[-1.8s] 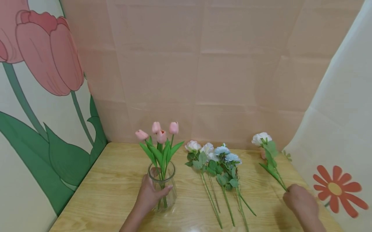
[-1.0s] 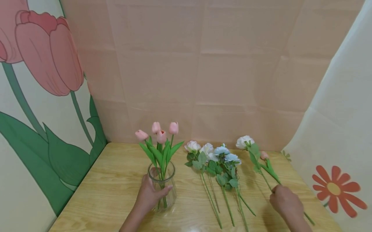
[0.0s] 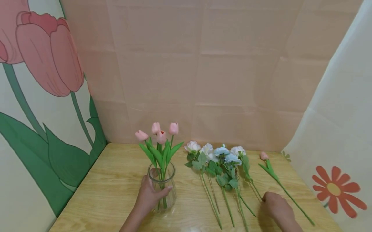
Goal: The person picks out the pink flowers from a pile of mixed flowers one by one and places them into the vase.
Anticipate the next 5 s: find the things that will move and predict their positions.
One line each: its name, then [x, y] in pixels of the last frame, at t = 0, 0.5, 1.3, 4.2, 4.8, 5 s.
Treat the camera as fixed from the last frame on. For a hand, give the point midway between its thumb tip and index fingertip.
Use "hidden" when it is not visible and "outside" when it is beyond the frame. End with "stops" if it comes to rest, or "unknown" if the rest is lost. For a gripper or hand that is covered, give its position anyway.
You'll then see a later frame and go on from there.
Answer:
pink tulip: [278, 181] [278, 181] [278, 181] hidden [279, 175] [279, 173]
right hand: [273, 203] [272, 201] [286, 202] unknown

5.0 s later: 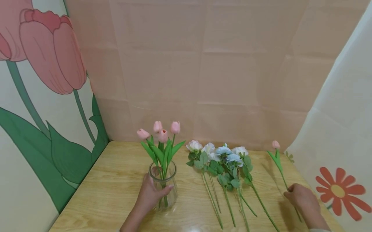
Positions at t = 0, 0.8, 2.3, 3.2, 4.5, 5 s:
pink tulip: [282, 174] [275, 166] [259, 160] [248, 154] [231, 146] [222, 143]
right hand: [295, 195] [288, 185] [268, 180] [251, 178] [228, 170] [221, 168]

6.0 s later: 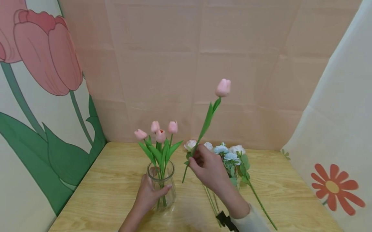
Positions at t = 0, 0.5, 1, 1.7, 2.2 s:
pink tulip: [202, 135] [195, 130] [189, 129] [174, 138] [167, 145]
right hand: [201, 159] [193, 155] [186, 153] [176, 161] [171, 165]

